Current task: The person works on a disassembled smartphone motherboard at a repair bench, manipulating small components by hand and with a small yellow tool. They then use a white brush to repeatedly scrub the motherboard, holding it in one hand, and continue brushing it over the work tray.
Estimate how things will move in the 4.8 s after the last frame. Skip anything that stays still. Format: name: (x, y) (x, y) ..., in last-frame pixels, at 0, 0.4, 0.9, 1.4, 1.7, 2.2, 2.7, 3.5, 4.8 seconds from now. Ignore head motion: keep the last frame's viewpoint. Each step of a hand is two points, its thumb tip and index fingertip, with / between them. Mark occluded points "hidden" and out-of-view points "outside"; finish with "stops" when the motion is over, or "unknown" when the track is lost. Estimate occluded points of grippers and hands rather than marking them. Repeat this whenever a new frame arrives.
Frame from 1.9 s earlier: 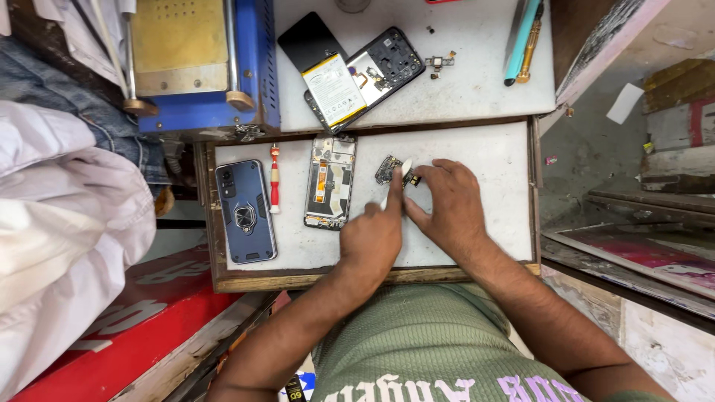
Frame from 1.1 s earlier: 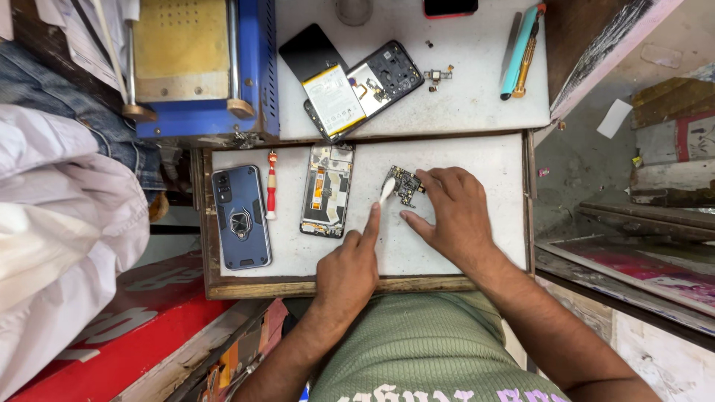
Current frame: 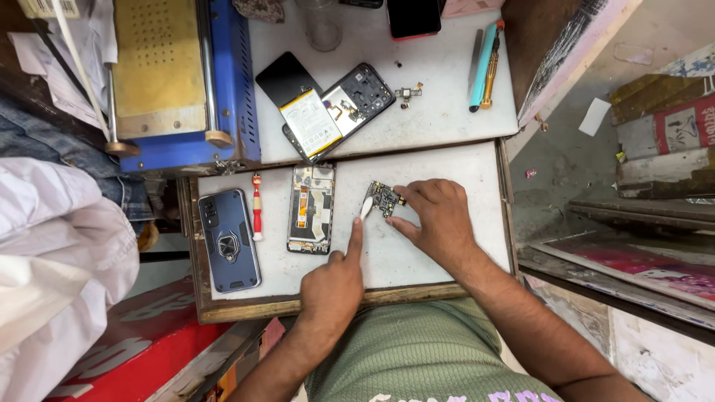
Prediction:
white toothbrush: (359, 227) (356, 228) (361, 220) (369, 207) (354, 236) (368, 233) (367, 221) (366, 216) (379, 227)
left hand: (351, 259)/(356, 213) (352, 261)/(357, 215) (354, 255)/(360, 210) (362, 247)/(367, 204) (355, 272)/(350, 231) (365, 268)/(373, 229) (362, 244)/(368, 205) (359, 250)/(363, 208) (367, 251)/(379, 211)
right hand: (392, 224)/(399, 189) (393, 226)/(402, 188) (393, 224)/(406, 199) (396, 228)/(410, 208) (396, 230)/(412, 213) (394, 230)/(411, 213) (393, 220)/(406, 202) (389, 223)/(404, 206) (393, 221)/(403, 195)

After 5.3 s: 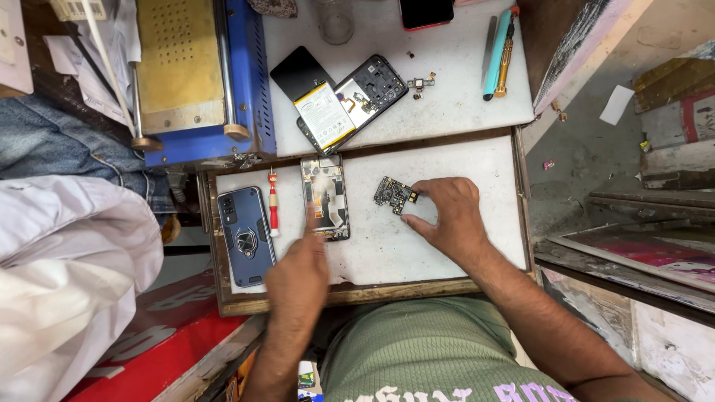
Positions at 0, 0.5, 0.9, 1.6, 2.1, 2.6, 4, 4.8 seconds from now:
smartphone motherboard: (394, 194) (398, 196) (396, 194) (394, 192) (436, 195) (412, 195) (440, 176) (455, 191)
white toothbrush: (309, 229) (293, 211) stops
phone chassis with orange flex cable: (325, 198) (325, 198) (325, 198) (326, 195) (384, 221) stops
black phone rear housing: (357, 100) (357, 100) (357, 100) (357, 100) (357, 100) (357, 100) (340, 95) (340, 95)
white and yellow phone battery: (325, 116) (325, 116) (325, 116) (325, 116) (325, 116) (325, 116) (313, 98) (311, 101)
left hand: (322, 243)/(312, 208) (345, 238)/(327, 214) (383, 224)/(373, 190) (361, 232)/(341, 204) (410, 263)/(395, 227) (400, 218)/(390, 177) (402, 87)/(408, 78) (405, 105)/(409, 88)
right hand: (407, 221)/(417, 188) (408, 225)/(414, 185) (422, 208)/(423, 190) (403, 212)/(390, 179) (449, 198)/(445, 173) (428, 195)/(422, 181) (442, 178)/(443, 161) (453, 180)/(454, 169)

